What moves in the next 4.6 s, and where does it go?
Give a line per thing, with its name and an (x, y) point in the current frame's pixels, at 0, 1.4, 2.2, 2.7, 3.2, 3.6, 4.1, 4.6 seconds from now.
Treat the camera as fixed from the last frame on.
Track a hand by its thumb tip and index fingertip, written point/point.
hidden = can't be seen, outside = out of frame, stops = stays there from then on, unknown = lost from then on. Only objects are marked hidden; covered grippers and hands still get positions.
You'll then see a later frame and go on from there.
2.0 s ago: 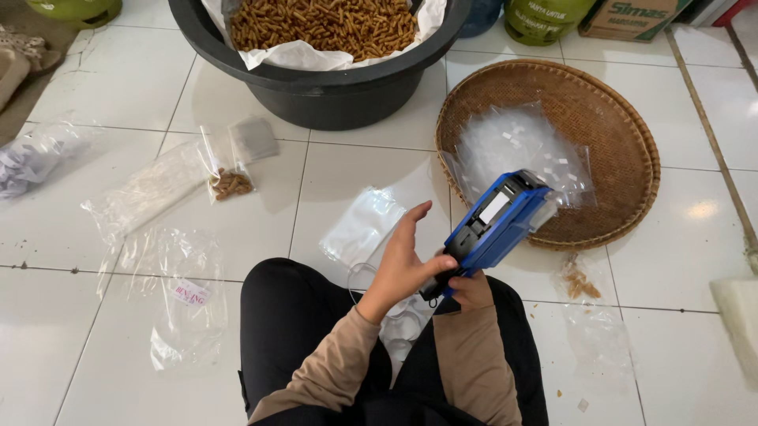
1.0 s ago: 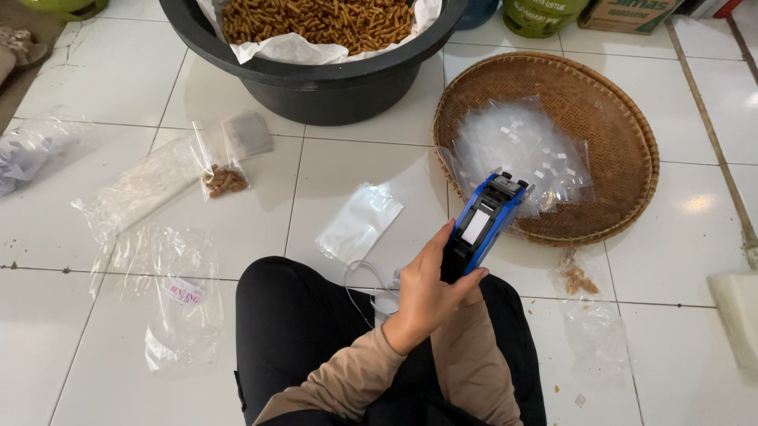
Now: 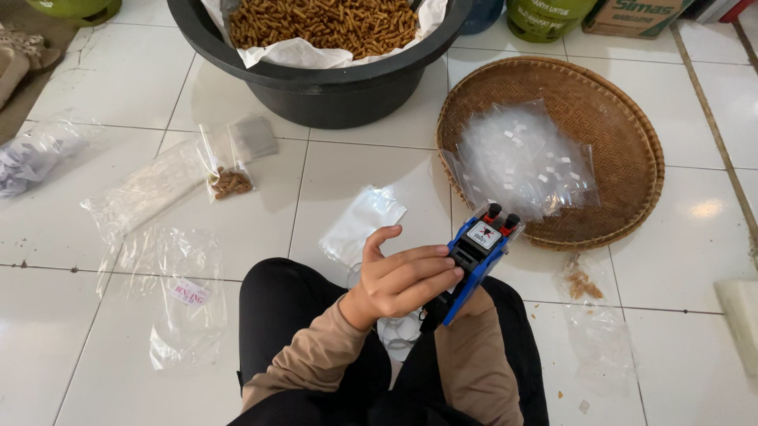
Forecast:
blue price label gun: (471, 263) (489, 279) (450, 228) (437, 225) (448, 214) (455, 225) (463, 221) (458, 209)
small black ring (label roll core): hidden hidden (488, 239) (453, 244) (461, 224) (468, 234) (477, 237) (488, 234)
left hand: (458, 273)/(460, 271) (447, 278)/(459, 278) (427, 227)/(403, 207) (456, 269)/(409, 225) (456, 251)/(433, 216) (466, 259)/(439, 228) (477, 257)/(442, 219) (473, 246)/(427, 207)
right hand: (440, 290)/(439, 251) (469, 334)/(457, 291) (443, 273)/(445, 263) (428, 274)/(430, 259) (467, 233)/(470, 218) (474, 240)/(475, 233) (484, 243)/(486, 238) (479, 243)/(486, 226)

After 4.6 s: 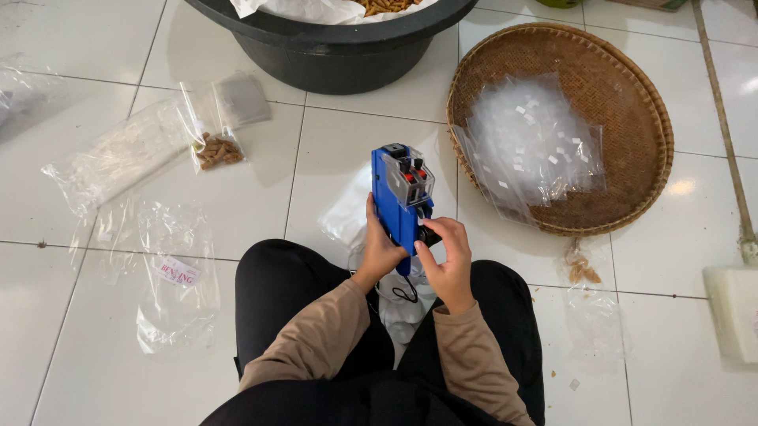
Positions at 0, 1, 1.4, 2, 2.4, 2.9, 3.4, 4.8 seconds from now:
blue price label gun: (400, 199) (405, 194) (404, 194) (398, 192) (414, 184) (416, 179) (410, 176) (417, 174)
small black ring (label roll core): (429, 233) (440, 223) (440, 228) (435, 224) (449, 212) (447, 210) (439, 207) (458, 207)
left hand: (420, 242)/(367, 193) (413, 229)/(358, 191) (415, 233)/(360, 190) (414, 229)/(359, 190) (414, 213)/(370, 178) (420, 214)/(373, 177) (430, 210)/(379, 173) (439, 210)/(378, 175)
right hand: (418, 244)/(427, 224) (433, 227)/(441, 220) (432, 226)/(438, 220) (424, 222)/(434, 215) (440, 215)/(448, 208) (443, 211)/(445, 209) (465, 201)/(465, 199) (451, 206)/(459, 195)

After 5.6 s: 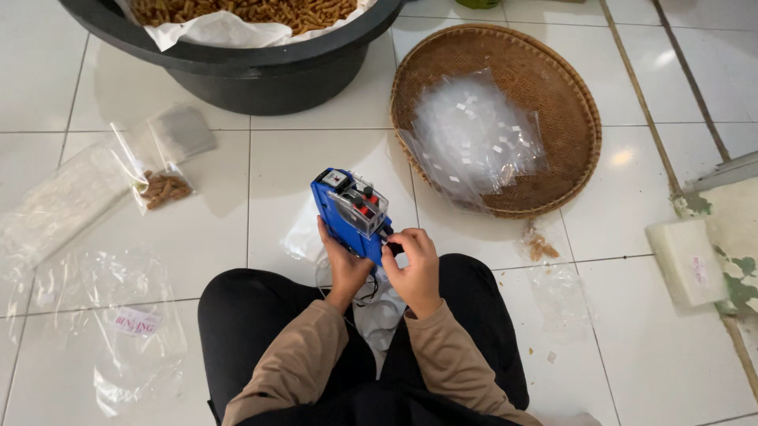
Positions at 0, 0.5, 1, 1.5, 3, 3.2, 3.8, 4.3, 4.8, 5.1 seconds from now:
blue price label gun: (351, 215) (357, 211) (360, 214) (359, 214) (357, 210) (340, 204) (319, 188) (317, 189) (338, 197) (337, 196)
small black ring (label roll core): (394, 246) (398, 241) (400, 240) (386, 245) (350, 307) (350, 307) (354, 281) (380, 221) (384, 216) (384, 217)
left hand: (381, 247)/(319, 218) (377, 243)/(315, 216) (379, 245)/(319, 220) (381, 250)/(327, 216) (377, 249)/(336, 205) (363, 236)/(331, 208) (345, 210)/(311, 201) (350, 216)/(293, 208) (366, 227)/(309, 211) (366, 226)/(309, 212)
right hand: (385, 248)/(390, 240) (391, 238)/(395, 233) (403, 231)/(405, 230) (393, 237)/(395, 228) (396, 235)/(384, 233) (390, 241)/(388, 239) (363, 293)/(357, 287) (381, 232)/(388, 218) (384, 226)/(394, 217) (381, 225)/(393, 215)

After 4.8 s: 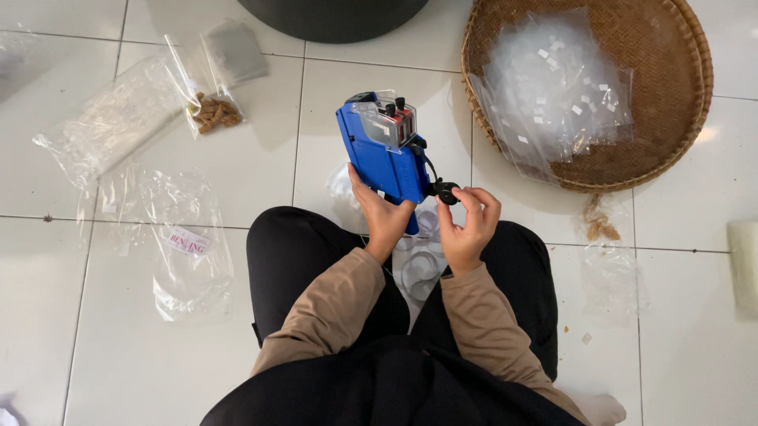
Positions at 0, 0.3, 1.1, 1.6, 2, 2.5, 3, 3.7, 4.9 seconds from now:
blue price label gun: (384, 151) (383, 151) (379, 149) (399, 155) (303, 122) (225, 144) (262, 128) (378, 131) (377, 130)
small black ring (label roll core): (448, 193) (446, 193) (424, 189) (335, 222) hidden hidden hidden (458, 155) (436, 152)
left hand: (414, 193)/(347, 166) (413, 193)/(347, 166) (409, 191)/(356, 160) (411, 207)/(385, 156) (346, 171)/(290, 130) (272, 173)/(249, 146) (312, 159)/(250, 137) (409, 165)/(349, 144) (404, 166)/(342, 147)
right hand: (438, 199)/(455, 190) (435, 197)/(453, 186) (418, 203)/(450, 185) (398, 222)/(433, 197) (411, 206)/(420, 191) (314, 208)/(308, 198) (323, 206)/(320, 200) (472, 151)/(460, 137) (424, 165)/(444, 141)

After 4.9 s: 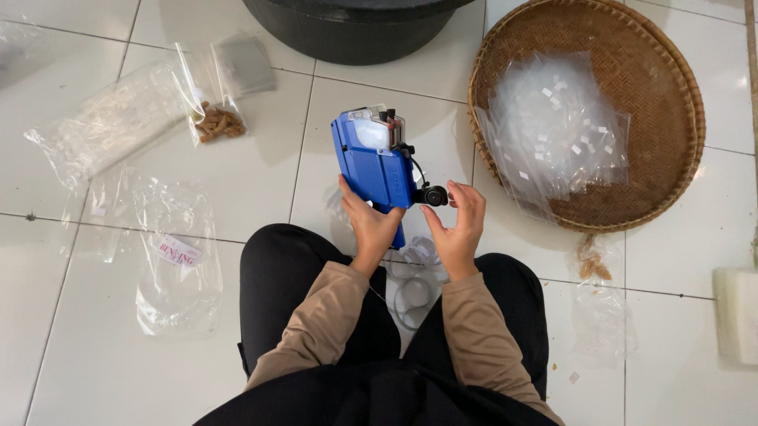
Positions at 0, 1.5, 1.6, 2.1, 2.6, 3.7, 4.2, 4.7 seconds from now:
blue price label gun: (375, 163) (373, 161) (373, 161) (373, 161) (379, 164) (390, 172) (412, 187) (415, 194)
small black ring (label roll core): (437, 195) (427, 201) (431, 200) (426, 202) (424, 200) (424, 213) (447, 230) (436, 220)
left hand: (401, 204)/(337, 178) (399, 203)/(336, 177) (399, 205)/(337, 176) (401, 202)/(339, 174) (405, 206)/(349, 175) (407, 214)/(365, 175) (419, 226)/(382, 183) (425, 229)/(387, 191)
right hand: (423, 207)/(446, 185) (415, 211)/(433, 193) (417, 208)/(435, 190) (416, 206)/(431, 190) (415, 210)/(438, 188) (408, 225)/(434, 198) (428, 230)/(441, 216) (452, 242)/(486, 215)

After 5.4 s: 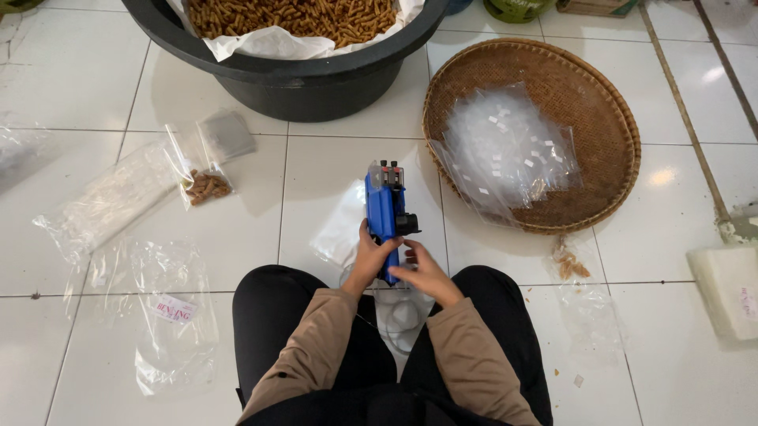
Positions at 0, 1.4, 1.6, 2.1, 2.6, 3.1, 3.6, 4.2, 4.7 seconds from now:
blue price label gun: (385, 209) (305, 171) (283, 183) (289, 194) (281, 197) stops
small black ring (label roll core): (406, 222) (392, 180) (375, 221) (366, 231) (366, 231) (366, 231) (366, 231) (366, 231) hidden
clear plastic bag: hidden hidden hidden (466, 192) (457, 190) (364, 216) (380, 223) (381, 233) (378, 223)
clear plastic bag: hidden hidden hidden hidden hidden hidden (456, 190) (437, 190) (355, 220)
left hand: (398, 239)/(365, 219) (332, 203)/(282, 193) (312, 207)/(256, 204) (314, 221)/(258, 208) (350, 214)/(319, 194) (371, 231)/(369, 218) (381, 236)/(379, 224) (377, 244)/(378, 231) (337, 235)/(385, 220)
right hand: (396, 268)/(407, 242) (399, 184)/(411, 174) (379, 217)/(381, 214) (459, 224)/(477, 193) (471, 212)/(465, 202) (389, 263)/(404, 234) (405, 240)/(419, 226) (458, 226)/(451, 214) (382, 266)/(381, 261)

